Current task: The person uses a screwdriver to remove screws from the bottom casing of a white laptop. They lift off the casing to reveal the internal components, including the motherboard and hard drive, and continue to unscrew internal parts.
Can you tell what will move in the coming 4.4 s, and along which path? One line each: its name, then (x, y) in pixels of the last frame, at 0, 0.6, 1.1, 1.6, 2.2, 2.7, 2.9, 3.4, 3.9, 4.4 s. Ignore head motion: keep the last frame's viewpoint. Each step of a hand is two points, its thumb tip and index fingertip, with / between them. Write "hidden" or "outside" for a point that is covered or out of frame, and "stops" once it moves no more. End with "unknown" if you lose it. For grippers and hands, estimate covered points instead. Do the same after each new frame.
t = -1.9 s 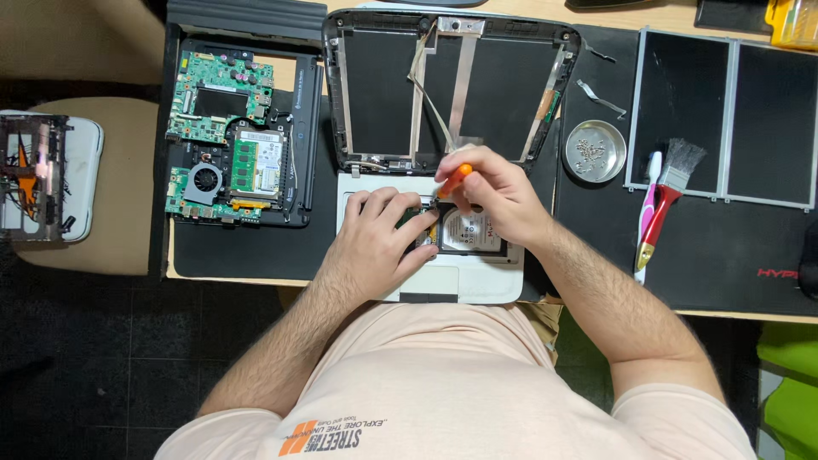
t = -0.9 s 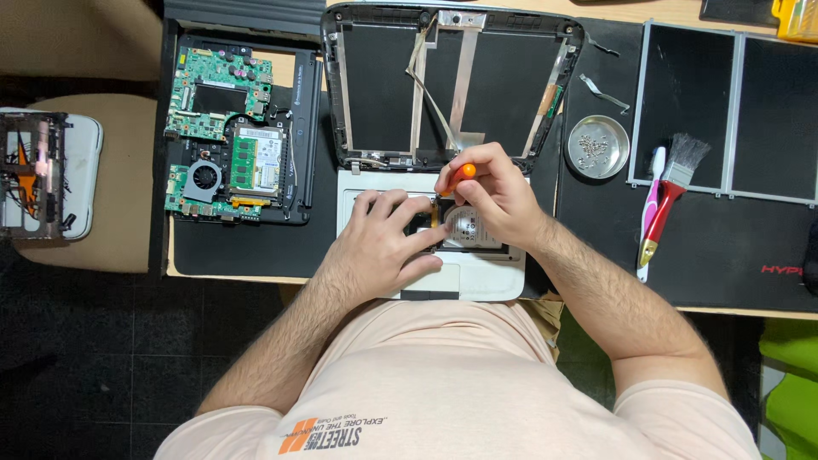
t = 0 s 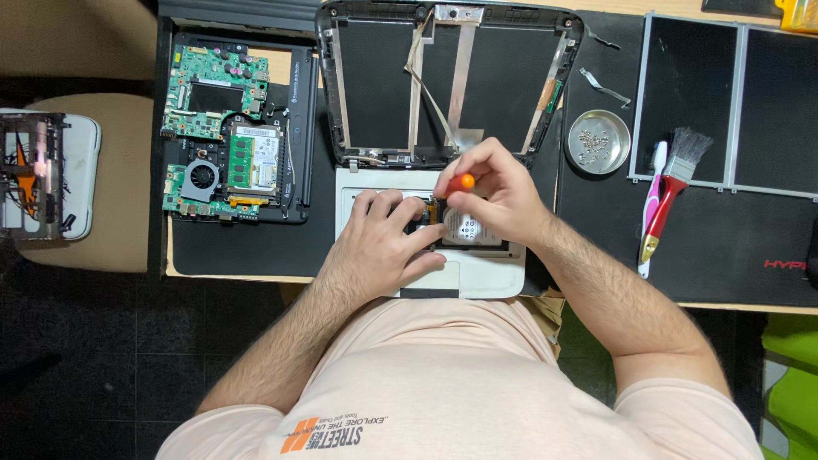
orange-handled screwdriver: (459, 185) (458, 175) (456, 182) (458, 181) (455, 180) (463, 179) (464, 180) (462, 180) (466, 178) (654, 104)
right hand: (446, 197)/(453, 172) (451, 182)/(447, 159) (450, 187)/(448, 166) (456, 190)/(445, 154) (450, 183)/(438, 162) (452, 183)/(444, 170) (450, 185)/(443, 172) (451, 183)/(445, 170) (453, 183)/(448, 169) (611, 124)/(625, 112)

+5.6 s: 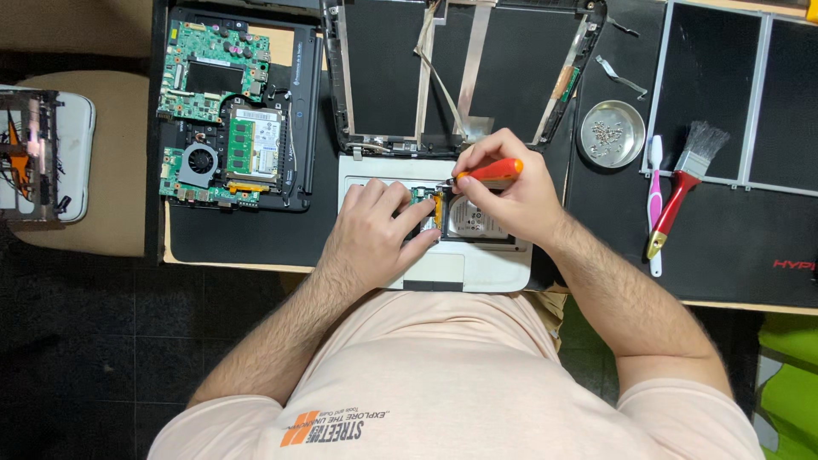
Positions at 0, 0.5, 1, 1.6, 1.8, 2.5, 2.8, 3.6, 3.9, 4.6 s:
left hand: (441, 230)/(431, 205) (442, 230)/(432, 206) (442, 229)/(429, 207) (441, 228)/(427, 207) (441, 229)/(426, 209) (440, 228)/(427, 207) (440, 229)/(426, 207) (441, 230)/(426, 206) (449, 242)/(433, 213) (450, 244)/(434, 209)
right hand: (457, 180)/(469, 166) (458, 175)/(484, 138) (452, 182)/(478, 149) (450, 188)/(472, 166) (450, 187)/(472, 167) (451, 188)/(472, 166) (450, 189)/(471, 167) (458, 175)/(487, 151) (452, 176)/(479, 150) (458, 172)/(478, 142)

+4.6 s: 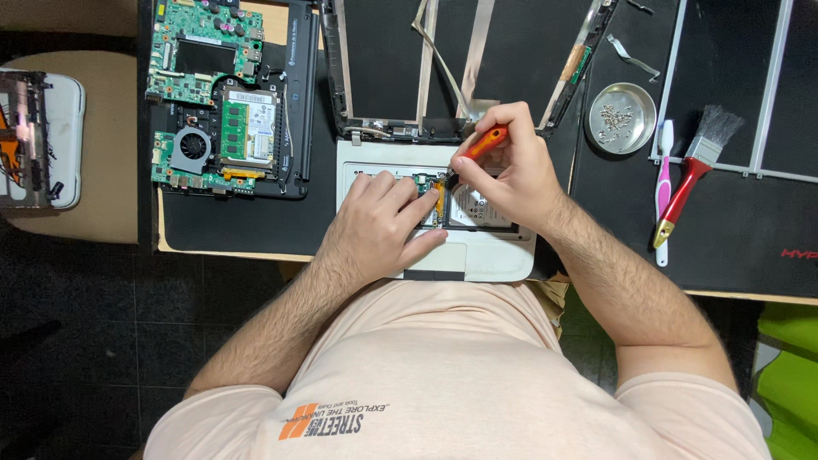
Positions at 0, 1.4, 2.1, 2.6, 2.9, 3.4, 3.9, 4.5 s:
orange-handled screwdriver: (478, 148) (477, 148) (477, 148) (477, 150) (490, 151) (508, 153) (566, 128) (584, 165)
left hand: (452, 233)/(436, 196) (446, 222)/(428, 194) (445, 222)/(432, 192) (446, 222)/(434, 192) (449, 227)/(439, 196) (447, 230)/(434, 197) (445, 249)/(427, 228) (447, 244)/(434, 223)
right hand: (460, 158)/(482, 127) (453, 166)/(472, 134) (455, 165)/(473, 132) (455, 168)/(473, 133) (467, 167)/(486, 126) (482, 168)/(493, 123) (532, 135)/(560, 102) (562, 164)/(600, 122)

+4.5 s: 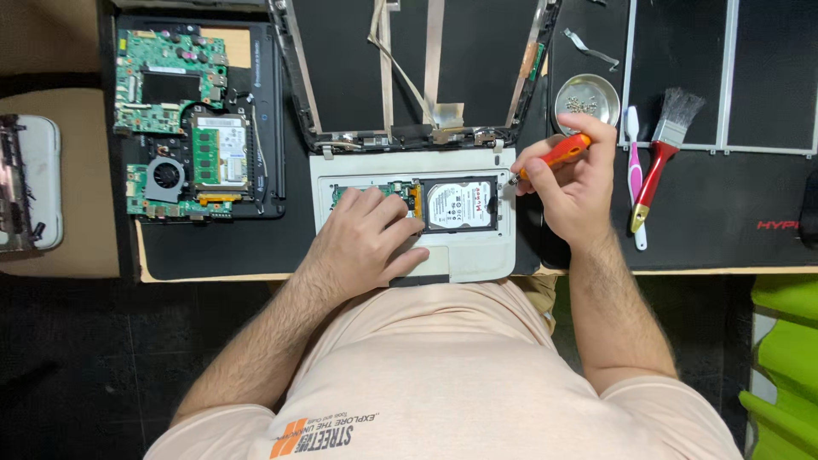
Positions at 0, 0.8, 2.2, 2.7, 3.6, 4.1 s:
orange-handled screwdriver: (555, 157) (558, 191) (525, 209) (514, 214) stops
left hand: (430, 248)/(415, 228) (478, 228)/(481, 202) (481, 220)/(488, 216) (486, 215)/(491, 216) (480, 216)/(494, 216) (478, 219)/(490, 214)
right hand: (533, 159)/(565, 115) (531, 198)/(601, 168) (516, 210)/(533, 197) (520, 220)/(524, 214) (516, 213)/(522, 202) (521, 219)/(512, 208)

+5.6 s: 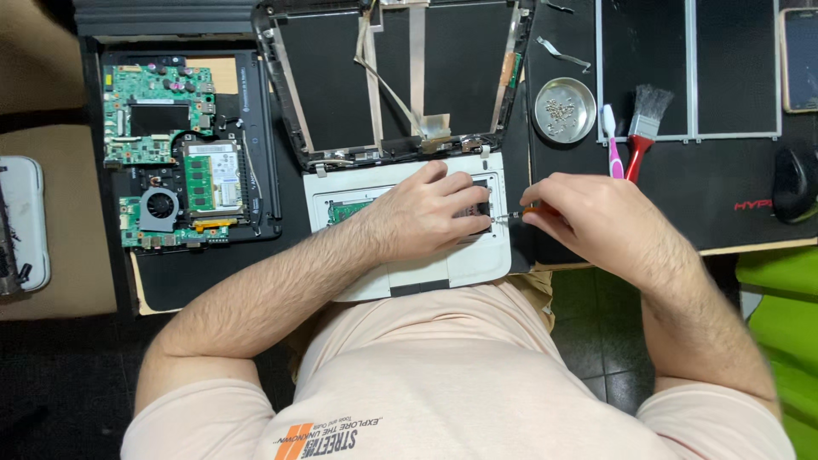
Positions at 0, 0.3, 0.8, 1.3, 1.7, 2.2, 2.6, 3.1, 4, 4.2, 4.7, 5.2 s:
orange-handled screwdriver: (534, 210) (571, 176) (588, 117) hidden hidden hidden hidden (528, 212) hidden hidden hidden hidden
laptop hard drive in black caddy: (468, 208) (468, 208) (468, 208) (468, 208) (468, 208) (465, 207) (461, 207) (468, 211) (487, 219) (524, 217) (565, 208) (585, 195)
left hand: (473, 226)/(480, 222) (476, 224)/(484, 221) (474, 221)/(485, 221) (474, 226)/(485, 221) (474, 221)/(485, 221) (462, 217)/(458, 215) (485, 234)/(461, 188) (477, 239)/(482, 183) (488, 257)/(489, 185) (490, 244)/(493, 160) (487, 236)/(490, 203) (480, 233)/(477, 218)
right hand: (529, 213)/(530, 199) (571, 187)/(567, 167) (588, 120)/(591, 112) (578, 115)/(592, 110) (548, 150)/(556, 155) (478, 213)/(501, 209) (493, 192)/(499, 204) (491, 206)/(512, 178) (487, 239)/(501, 209) (520, 240)/(543, 212) (541, 227)/(582, 210) (553, 214)/(592, 195)

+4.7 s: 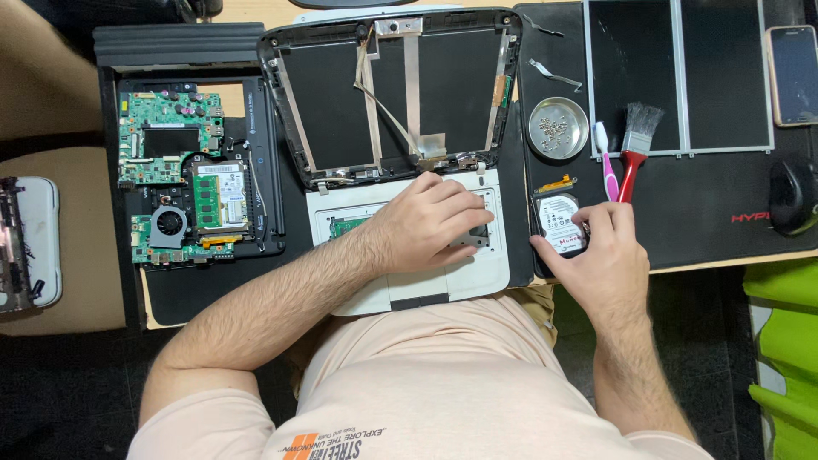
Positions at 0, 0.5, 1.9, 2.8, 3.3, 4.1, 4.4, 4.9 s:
orange-handled screwdriver: hidden hidden (541, 228) (539, 206) (552, 204) (544, 188) (544, 159) (527, 172)
laptop hard drive in black caddy: (561, 222) (580, 209) (589, 214) stops
left hand: (484, 249)/(487, 217) (478, 247)/(475, 233) (368, 253)/(348, 228) (318, 234)/(306, 197) (316, 238)/(322, 212) (345, 241)/(331, 220) stops
right hand: (539, 241)/(579, 224) (551, 228)/(588, 209) (512, 210)/(518, 215) (529, 198)/(521, 189) (545, 195)/(540, 183) (516, 182)/(552, 189) (537, 155)/(591, 132) (511, 173)/(553, 156)

